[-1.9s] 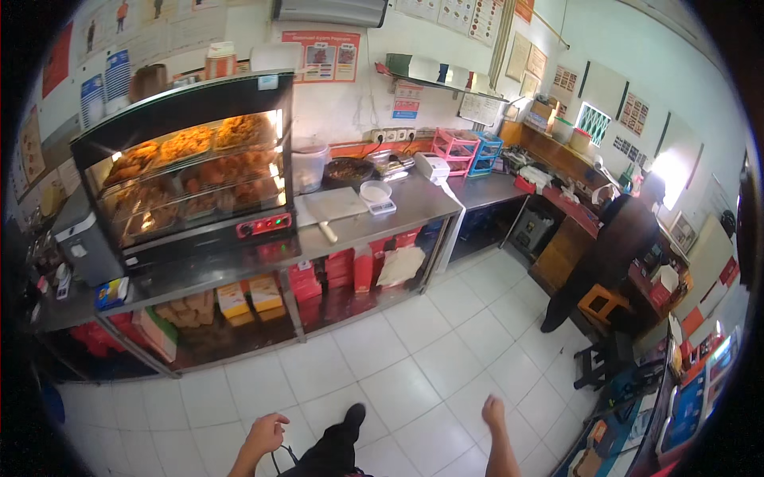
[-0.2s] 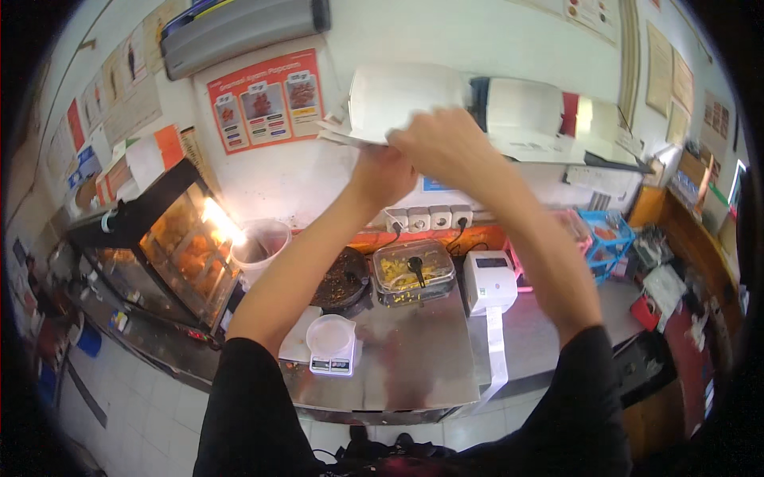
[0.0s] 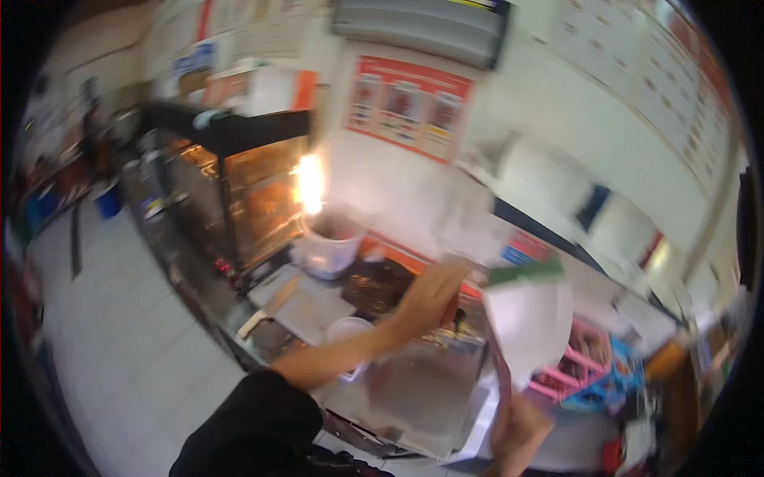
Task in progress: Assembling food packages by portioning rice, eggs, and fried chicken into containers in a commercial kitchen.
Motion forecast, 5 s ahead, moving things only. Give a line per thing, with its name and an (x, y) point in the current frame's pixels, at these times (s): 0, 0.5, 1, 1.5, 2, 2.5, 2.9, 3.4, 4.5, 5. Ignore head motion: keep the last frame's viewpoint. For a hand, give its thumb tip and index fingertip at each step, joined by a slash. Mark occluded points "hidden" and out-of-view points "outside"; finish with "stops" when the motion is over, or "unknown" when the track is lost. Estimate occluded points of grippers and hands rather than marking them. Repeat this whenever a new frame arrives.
red and white paper food box: (525, 322) (411, 392) (426, 386) (380, 370) (388, 358) (351, 351) (351, 351) (351, 351) (351, 351) hidden
red and white paper food box: hidden hidden (440, 375) (478, 372) (452, 381) (423, 389) (398, 394) (398, 394) (398, 394) hidden
left hand: (445, 300)/(456, 279) (411, 405)/(406, 391) (413, 399)/(410, 390) (379, 402)/(388, 396) (379, 378)/(385, 364) (254, 347)/(255, 353) (204, 296)/(202, 301) (191, 280)/(195, 280) (150, 243)/(157, 244) (80, 307)/(83, 305)
right hand: (496, 390)/(499, 377) (405, 399)/(401, 392) (425, 392)/(440, 381) (434, 427)/(441, 427) (417, 388)/(423, 396) (368, 412)/(375, 416) (280, 420)/(286, 425) (203, 284)/(206, 283) (178, 248)/(180, 248) (82, 298)/(81, 292)

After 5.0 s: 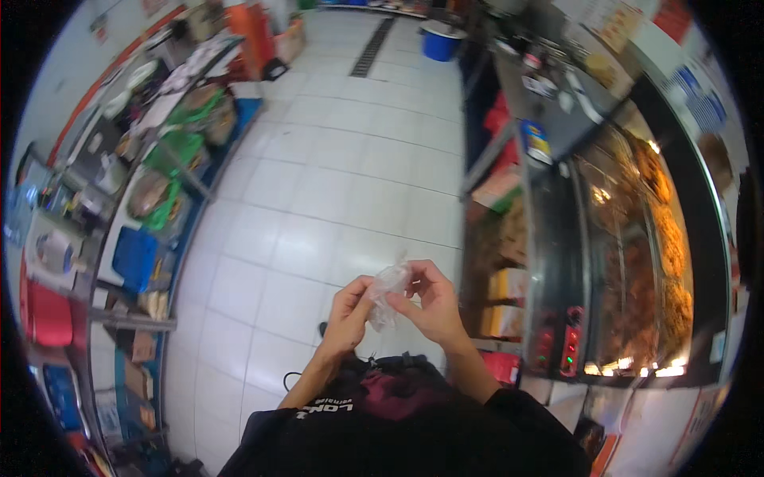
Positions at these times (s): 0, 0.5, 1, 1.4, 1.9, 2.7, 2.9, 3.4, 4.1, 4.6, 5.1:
printed rice wrapper sheet: hidden hidden hidden (158, 113) (158, 113) (158, 113) (158, 113) (158, 111) (152, 115) (162, 129) (174, 129)
paper-wrapped rice ball: hidden hidden hidden hidden hidden (156, 79) (156, 79) (168, 87) stops
left hand: (377, 293)/(384, 287) (192, 242)/(199, 241) (130, 194)/(130, 192) (119, 193)/(120, 192) (116, 159)/(117, 159) (142, 99)/(136, 99) (140, 95)/(126, 93) (137, 95)/(136, 93) (143, 96)/(143, 97) (166, 105)/(165, 105) (155, 128)/(158, 132)
right hand: (396, 292)/(401, 275) (220, 212)/(220, 212) (133, 181)/(139, 180) (132, 177)/(131, 178) (120, 140)/(110, 152) (155, 89)/(151, 98) (167, 82)/(168, 87) (169, 96)/(172, 87) (168, 99)/(172, 90) (169, 100)/(171, 92) (169, 101)/(172, 98)

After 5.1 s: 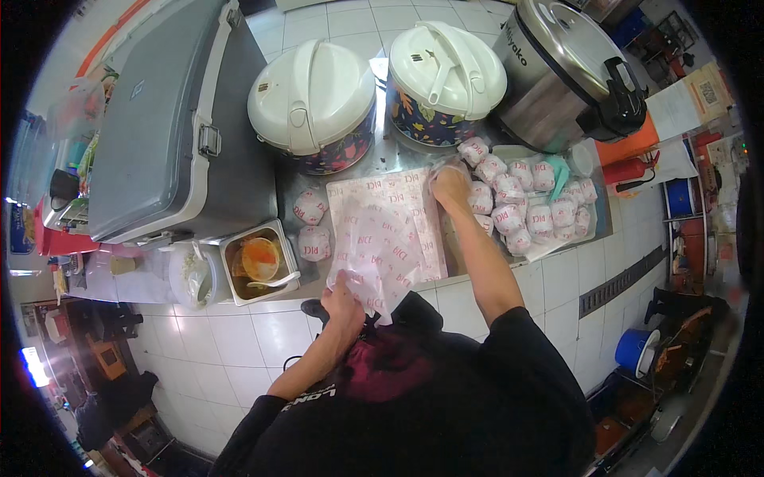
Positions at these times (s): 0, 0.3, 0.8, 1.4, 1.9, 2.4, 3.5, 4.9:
printed rice wrapper sheet: (377, 253) (385, 254) (380, 238) (308, 227) stops
paper-wrapped rice ball: (449, 174) (446, 169) (406, 211) hidden hidden hidden (357, 230) (357, 230)
gray cooler lid: (153, 122) (153, 122) (153, 122) (153, 122) (153, 122) (153, 122) (44, 174) (92, 129)
left hand: (340, 269)/(340, 269) (350, 271)/(347, 273) (366, 271)/(347, 273) (311, 268)/(302, 265) (286, 293)/(270, 282) (291, 289)/(299, 285) unknown
right hand: (431, 175)/(444, 169) (449, 161)/(452, 160) (390, 219)/(407, 196) (319, 243)/(323, 205) (285, 265)/(281, 157) (353, 177)/(287, 67) (147, 157)/(149, 148) (140, 338)/(147, 269)

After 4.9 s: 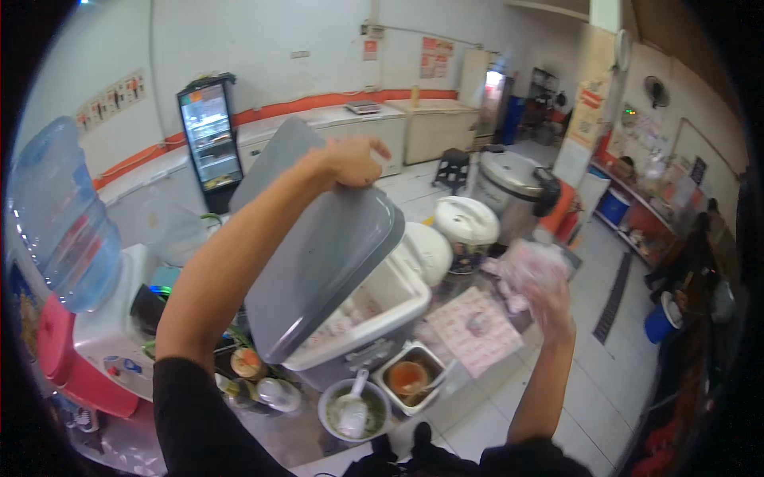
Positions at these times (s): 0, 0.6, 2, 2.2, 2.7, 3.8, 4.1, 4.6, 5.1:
left hand: (366, 171)/(380, 159) outside unknown

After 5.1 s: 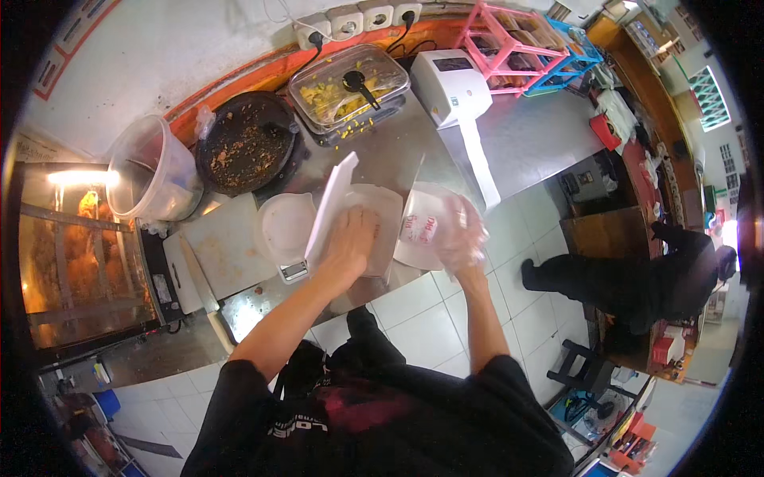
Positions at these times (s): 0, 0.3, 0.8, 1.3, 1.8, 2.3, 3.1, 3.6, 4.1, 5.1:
paper-wrapped rice ball: (350, 235) (357, 220) stops
left hand: (370, 235)/(373, 212) (360, 260)/(367, 260) (266, 397)/(250, 387) (118, 400)/(104, 383) (66, 336)/(64, 335) (74, 340)/(65, 337) (111, 382)/(114, 381) (130, 158)/(135, 154) (161, 178)/(158, 172) (127, 183)/(142, 177)
right hand: (429, 236)/(437, 203) (442, 220)/(453, 205) (186, 379)/(202, 276) (130, 392)/(130, 392) (156, 376)/(161, 384) (132, 363)/(140, 366) (154, 355)/(161, 369) (288, 359)/(285, 374) (324, 297)/(314, 317) (292, 172)/(281, 180)

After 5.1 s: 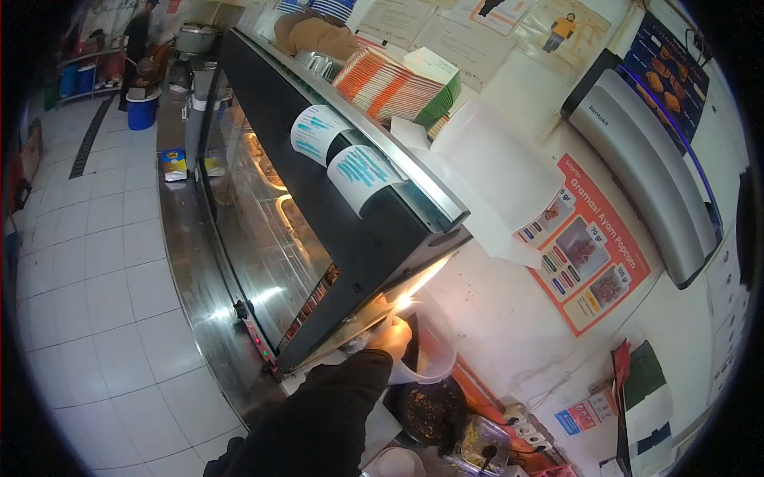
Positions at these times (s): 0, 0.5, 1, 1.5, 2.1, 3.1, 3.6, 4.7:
small clear packet of green sauce: hidden (442, 324) (377, 445) outside outside stops
black serving scoop: (488, 454) (488, 454) (488, 454) (488, 454) (488, 454) (470, 457) (468, 452) (464, 454)
left hand: (406, 331)/(406, 340) (438, 332)/(432, 327) (423, 440)/(425, 443) outside outside (479, 449)/(481, 447) (441, 447)/(436, 445) (451, 453)/(446, 459)
right hand: outside outside/(442, 475) outside/(415, 473) outside outside (472, 467)/(476, 458) (472, 456)/(474, 447) (469, 462)/(467, 455)

